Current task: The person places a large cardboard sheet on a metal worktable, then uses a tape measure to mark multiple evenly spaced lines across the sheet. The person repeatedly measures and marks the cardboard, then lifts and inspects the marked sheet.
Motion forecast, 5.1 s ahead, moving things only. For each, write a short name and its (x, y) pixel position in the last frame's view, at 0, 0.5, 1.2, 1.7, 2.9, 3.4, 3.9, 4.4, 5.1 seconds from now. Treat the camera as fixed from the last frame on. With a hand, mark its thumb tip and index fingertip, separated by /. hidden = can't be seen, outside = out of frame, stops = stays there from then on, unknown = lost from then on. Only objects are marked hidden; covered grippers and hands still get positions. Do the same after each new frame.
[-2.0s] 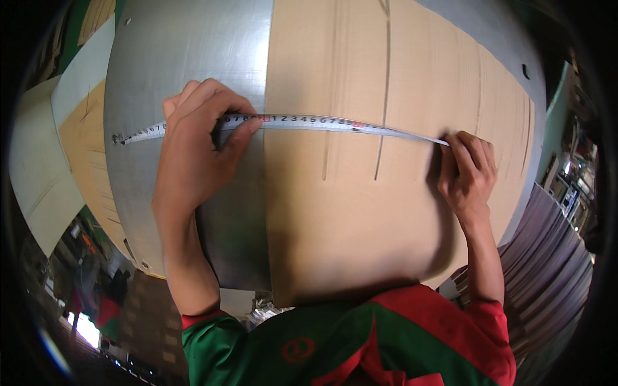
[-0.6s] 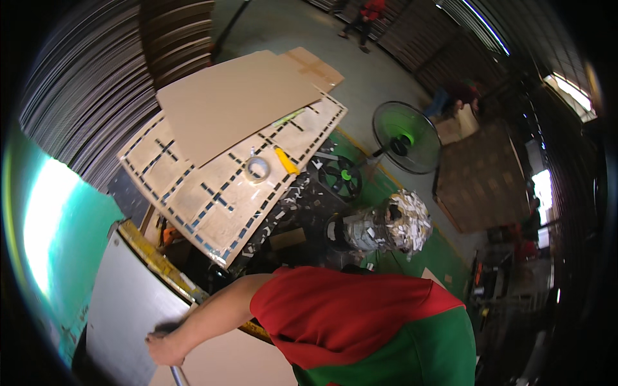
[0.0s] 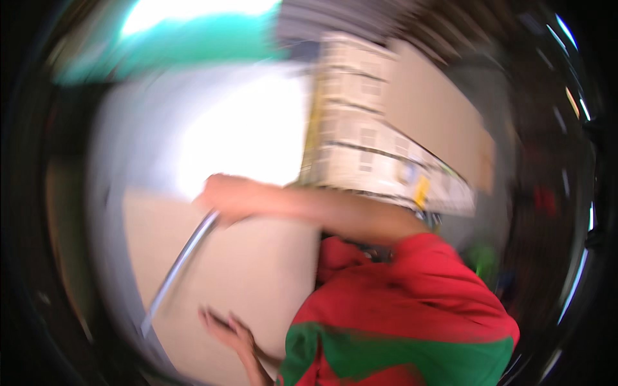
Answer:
blue and black tape measure: (217, 198) (195, 161) (192, 134) (191, 134) stops
left hand: (228, 316)/(206, 310) (216, 330)/(200, 327) (179, 271)/(176, 274) (181, 259)/(179, 269) (184, 261)/(181, 274) (183, 260)/(181, 273) (183, 255)/(182, 270) (183, 253)/(181, 265) (184, 259)/(182, 273)
right hand: (219, 218)/(221, 213) (194, 167)/(194, 161) (194, 140)/(196, 135) (191, 140)/(192, 135) (190, 142)/(189, 139) (197, 139)/(187, 143) (195, 143)/(187, 144) unknown

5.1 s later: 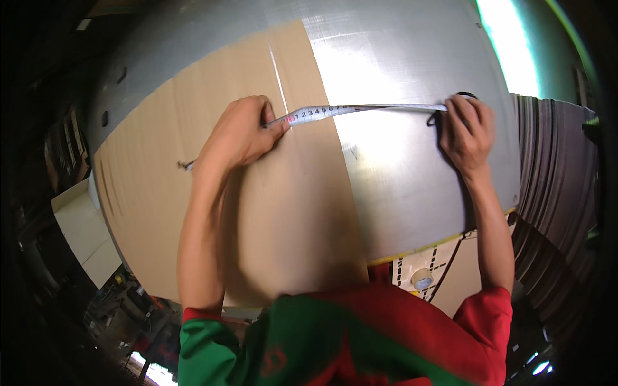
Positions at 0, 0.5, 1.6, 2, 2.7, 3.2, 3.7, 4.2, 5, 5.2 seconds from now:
slotted brown cardboard sheet: (232, 179) (232, 179) (212, 182) (248, 166) (286, 146) (259, 131) (214, 136) (219, 131) (215, 133) (214, 134)
blue and black tape measure: (462, 106) (465, 110) (455, 110) (454, 129) (409, 161) (355, 147) (330, 129) (347, 132) stops
left hand: (282, 125)/(260, 129) (280, 132)/(259, 131) (198, 215)/(170, 203) (269, 203)/(225, 183) (316, 186)/(273, 158) (281, 158)/(245, 134) (181, 167)/(166, 143) (143, 124)/(131, 112) stops
right hand: (448, 112)/(450, 101) (458, 117)/(453, 104) (456, 81)/(451, 90) (456, 96)/(446, 99) (418, 132)/(391, 124) (360, 117)/(342, 99) (332, 98)/(323, 84) (360, 101)/(348, 88) (366, 103)/(354, 89) (366, 103)/(354, 89)

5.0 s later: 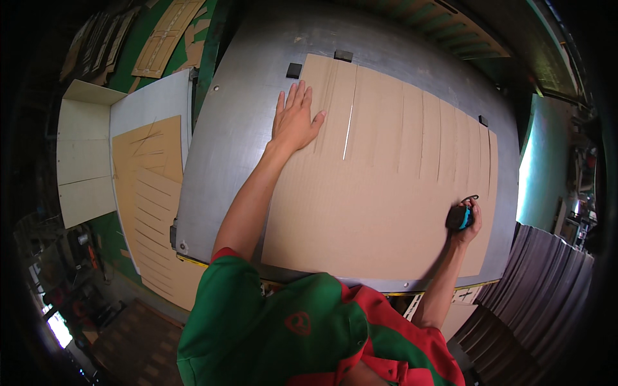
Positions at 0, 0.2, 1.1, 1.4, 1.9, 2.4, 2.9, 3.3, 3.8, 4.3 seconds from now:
blue and black tape measure: (460, 217) (460, 217) (460, 217) (461, 218) (462, 217) (449, 194) (333, 97) (326, 97) stops
right hand: (475, 208)/(470, 198) (476, 208)/(470, 197) (477, 208)/(471, 198) (478, 208)/(472, 198) (481, 209)/(474, 198) (469, 180)/(460, 170) (321, 96)/(318, 81) (306, 108)/(317, 89) stops

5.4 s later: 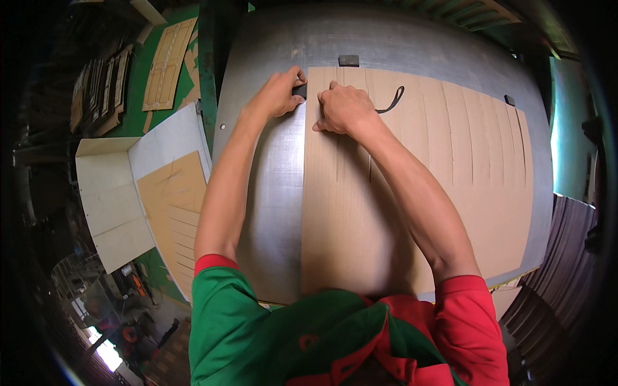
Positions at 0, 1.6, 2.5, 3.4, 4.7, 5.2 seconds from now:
slotted brown cardboard sheet: (420, 183) (444, 209) hidden (419, 286) (411, 238) (386, 206)
blue and black tape measure: (338, 114) (467, 285) (472, 295) stops
thin cardboard strip: hidden hidden hidden hidden (515, 220) (477, 259)
left hand: (300, 100)/(298, 80) (430, 258)/(434, 231) unknown
right hand: (319, 128)/(329, 107) (463, 276)/(471, 279) unknown

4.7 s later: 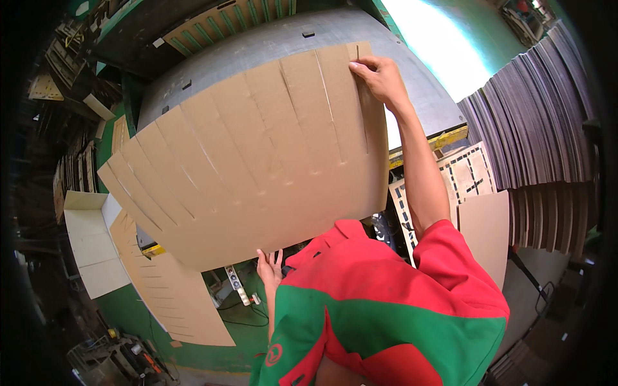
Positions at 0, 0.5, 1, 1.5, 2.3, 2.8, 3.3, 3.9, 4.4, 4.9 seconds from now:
thin cardboard strip: (363, 96) (376, 166) (255, 255) stops
right hand: (351, 64)/(354, 64) (388, 140)/(382, 145) (345, 91)/(339, 63) (303, 53)/(308, 54) (318, 12)/(314, 9) (339, 114)/(330, 118) (380, 52)/(374, 50) (255, 71)/(260, 64) (256, 59)/(255, 60) (248, 62)/(253, 63)

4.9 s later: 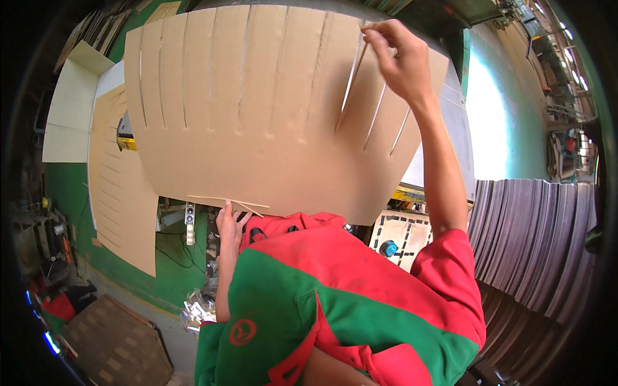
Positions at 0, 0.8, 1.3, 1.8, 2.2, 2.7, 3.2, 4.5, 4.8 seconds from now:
slotted brown cardboard sheet: (275, 116) (273, 122) (273, 120) (272, 115) (278, 118) (267, 119) (245, 129) (233, 114) (231, 116)
thin cardboard strip: (351, 82) (371, 166) (328, 47) (328, 47) (328, 47) hidden hidden hidden hidden
thin cardboard strip: hidden hidden hidden hidden hidden hidden (284, 74) (269, 148) (348, 191)
left hand: (226, 200)/(233, 200) (226, 201)/(234, 202) (221, 194)/(233, 192) (219, 197)/(233, 193) (216, 203)/(226, 192) (217, 205)/(226, 197) (231, 209)/(243, 216) (259, 32)/(244, 19) (256, 31)/(233, 22)
right hand: (371, 31)/(371, 35) (397, 143)/(398, 151) (432, 85)/(419, 81) (378, 107)/(366, 110) (368, 110)/(356, 114) (456, 60)/(448, 53) (268, 25)/(275, 16) (250, 152)/(251, 145) (274, 196)/(286, 185)

